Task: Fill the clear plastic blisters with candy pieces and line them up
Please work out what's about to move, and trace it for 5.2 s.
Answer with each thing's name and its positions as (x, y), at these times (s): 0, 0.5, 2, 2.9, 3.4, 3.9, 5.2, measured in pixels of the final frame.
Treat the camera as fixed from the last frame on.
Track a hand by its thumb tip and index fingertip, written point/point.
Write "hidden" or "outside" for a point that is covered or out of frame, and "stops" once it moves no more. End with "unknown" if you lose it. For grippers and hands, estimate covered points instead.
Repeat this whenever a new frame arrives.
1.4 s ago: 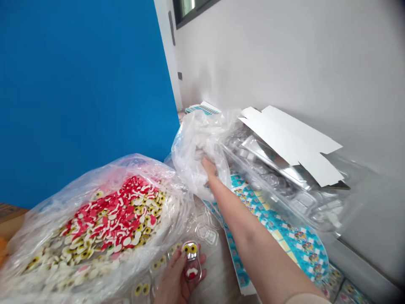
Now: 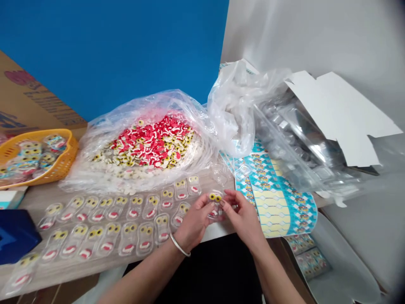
clear blister filled with eye and mouth candies: (215, 205) (203, 216) (193, 213) stops
clear plastic blister: hidden hidden (181, 183) (159, 164) (159, 166) hidden (184, 172)
yellow eyes candy piece: hidden hidden hidden (162, 162) (159, 159) hidden (185, 167)
left hand: (220, 202)/(222, 197) (188, 224)/(196, 217) (180, 172)/(179, 169) (163, 162)/(166, 154) (161, 160)/(166, 157) unknown
right hand: (222, 202)/(223, 195) (209, 210)/(206, 204) (188, 186)/(184, 186) (164, 163)/(163, 164) (166, 164)/(164, 165) (169, 155)/(168, 156) (185, 181)/(182, 181)

